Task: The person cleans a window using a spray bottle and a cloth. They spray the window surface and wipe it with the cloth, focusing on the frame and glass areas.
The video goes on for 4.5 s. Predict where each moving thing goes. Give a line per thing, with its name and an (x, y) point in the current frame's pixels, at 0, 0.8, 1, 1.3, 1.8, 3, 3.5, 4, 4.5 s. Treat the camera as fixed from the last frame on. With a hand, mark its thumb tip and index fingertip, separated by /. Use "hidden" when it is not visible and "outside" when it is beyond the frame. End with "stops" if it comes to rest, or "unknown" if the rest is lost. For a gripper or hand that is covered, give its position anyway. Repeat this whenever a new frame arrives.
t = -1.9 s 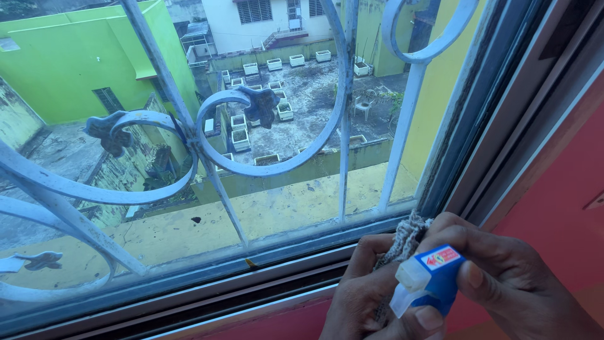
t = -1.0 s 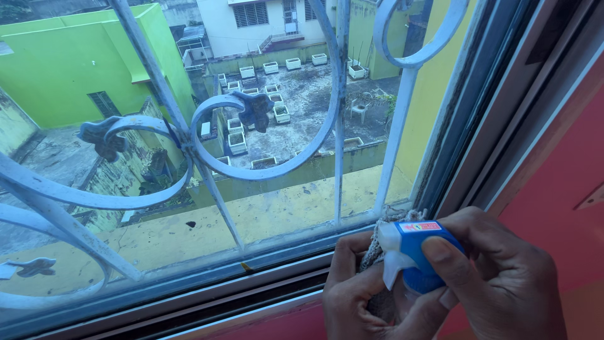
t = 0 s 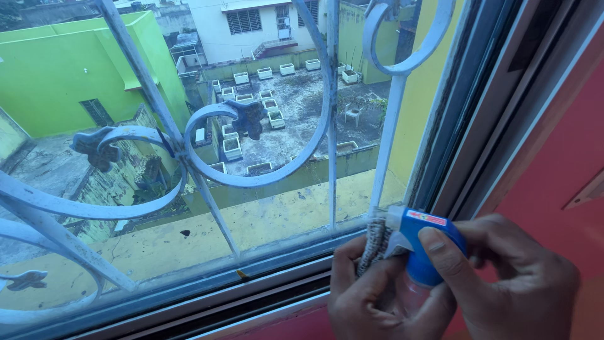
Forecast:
clear spray bottle with blue head: (419, 276) (414, 265) (412, 263) (433, 250) (473, 248) outside hidden hidden hidden
grey knitted cloth: (373, 247) (370, 228) (370, 225) (378, 232) (418, 227) hidden hidden hidden hidden
left hand: (447, 278)/(412, 245) (441, 272)/(413, 229) (448, 274)/(412, 227) (471, 285)/(410, 216) (488, 282)/(459, 209) unknown
right hand: (435, 240)/(447, 239) (433, 262)/(426, 208) (435, 245)/(427, 215) (463, 233)/(466, 204) (467, 228)/(458, 183) outside unknown

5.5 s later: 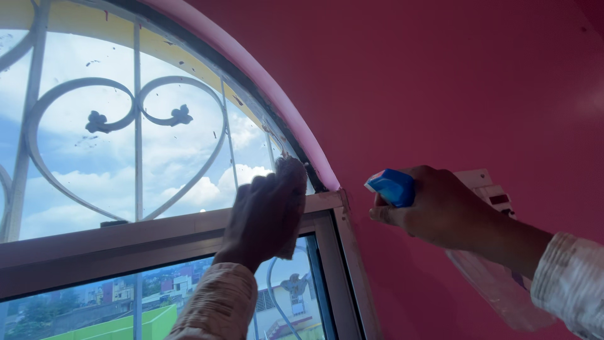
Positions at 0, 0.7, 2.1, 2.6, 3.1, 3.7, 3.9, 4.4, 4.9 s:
clear spray bottle with blue head: (455, 246) (453, 244) (457, 256) (459, 275) (461, 298) (473, 309) (475, 316) (470, 328) outside
grey knitted cloth: (290, 198) (297, 197) (297, 198) (298, 200) (297, 199) (297, 203) (305, 215) (317, 265) (316, 272)
left hand: (298, 193)/(291, 185) (305, 220)/(298, 181) (307, 215)/(292, 189) (305, 228)/(301, 183) (311, 228)/(290, 190) (304, 222)/(298, 188) (302, 232)/(309, 197) (323, 293)/(317, 250) (323, 301)/(317, 257)
right hand: (365, 215)/(388, 219) (376, 205)/(409, 218) (383, 217)/(417, 231) (380, 229)/(415, 243) (380, 248)/(412, 258) (388, 256)/(424, 269) (388, 260)/(425, 275) (385, 274)/(423, 287) (391, 288)/(420, 302)

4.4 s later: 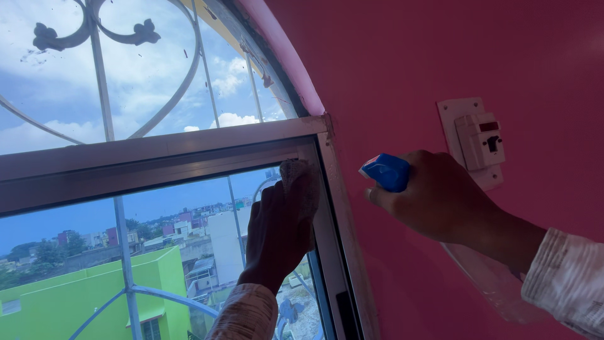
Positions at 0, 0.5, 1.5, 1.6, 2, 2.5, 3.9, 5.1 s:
clear spray bottle with blue head: (444, 238) (441, 253) (449, 284) (448, 288) (450, 306) outside outside outside
grey knitted cloth: (300, 192) (300, 199) (304, 212) (305, 215) (306, 231) (312, 249) (323, 278) (330, 305)
left hand: (307, 218)/(300, 177) (307, 226)/(300, 184) (312, 239)/(304, 193) (313, 243)/(305, 196) (312, 260)/(306, 214) (318, 279)/(313, 235) (332, 314)/(328, 261) outside/(334, 291)
right hand: (366, 194)/(402, 204) (371, 208)/(398, 219) (378, 235)/(407, 249) (378, 236)/(399, 239) (377, 243)/(402, 244) (387, 271)/(413, 284) (407, 328)/(429, 325) outside

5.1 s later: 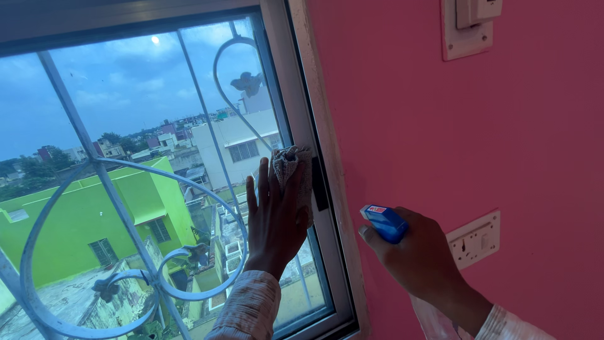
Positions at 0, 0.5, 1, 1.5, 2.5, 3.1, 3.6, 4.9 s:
clear spray bottle with blue head: (417, 285) (416, 304) (422, 326) outside outside outside outside outside
grey knitted cloth: (294, 177) (298, 191) (299, 203) (302, 223) (308, 239) (314, 259) outside outside
left hand: (302, 210)/(298, 164) (306, 223)/(302, 178) (308, 236)/(303, 191) (312, 254)/(307, 210) (315, 272)/(313, 229) (327, 296)/(318, 251) outside/(312, 320) outside
right hand: (362, 227)/(381, 239) (367, 247)/(383, 259) (372, 260)/(386, 272) (378, 284)/(391, 295) (376, 314)/(386, 312) (384, 330)/(389, 318) outside outside

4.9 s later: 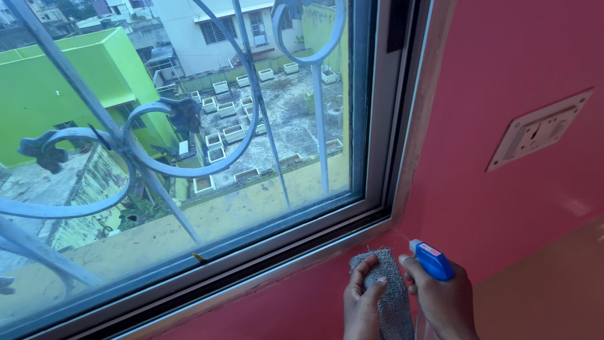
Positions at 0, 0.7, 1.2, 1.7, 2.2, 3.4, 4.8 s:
clear spray bottle with blue head: (429, 291) (396, 296) (380, 303) (354, 311) (333, 311) (298, 327) (252, 339)
grey knitted cloth: (387, 288) (363, 297) (349, 303) (323, 312) (305, 317) (269, 336) outside
left hand: (383, 280)/(374, 258) (357, 286)/(350, 267) (340, 293)/(334, 272) (314, 299)/(313, 277) (295, 303)/(293, 281) (253, 324)/(255, 302) (203, 339)/(209, 318)
right hand: (405, 255)/(410, 251) (369, 267)/(377, 274) (352, 282)/(360, 282) (327, 292)/(337, 296) (303, 292)/(311, 289) (266, 313)/(282, 304) (220, 329)/(240, 314)

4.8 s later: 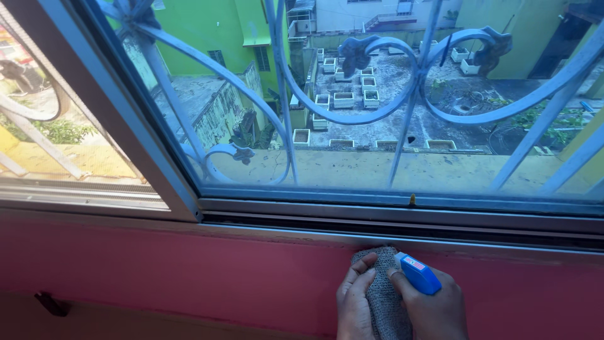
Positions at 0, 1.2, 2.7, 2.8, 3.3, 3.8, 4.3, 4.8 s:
clear spray bottle with blue head: (420, 297) (368, 290) (303, 282) (303, 283) (313, 286) (309, 285) (300, 289) (265, 293)
grey knitted cloth: (383, 293) (337, 291) (287, 286) (282, 287) (281, 284) (283, 289) (273, 289) (239, 288)
left hand: (370, 273)/(375, 257) (324, 269)/(332, 255) (275, 264)/(284, 252) (270, 265)/(279, 252) (270, 263)/(279, 250) (270, 271)/(277, 256) (258, 274)/(268, 257) (230, 270)/(242, 253)
right hand: (392, 272)/(406, 269) (343, 269)/(355, 262) (279, 258)/(291, 253) (280, 260)/(291, 253) (290, 259)/(306, 253) (281, 262)/(293, 252) (274, 261)/(285, 269) (247, 262)/(255, 267)

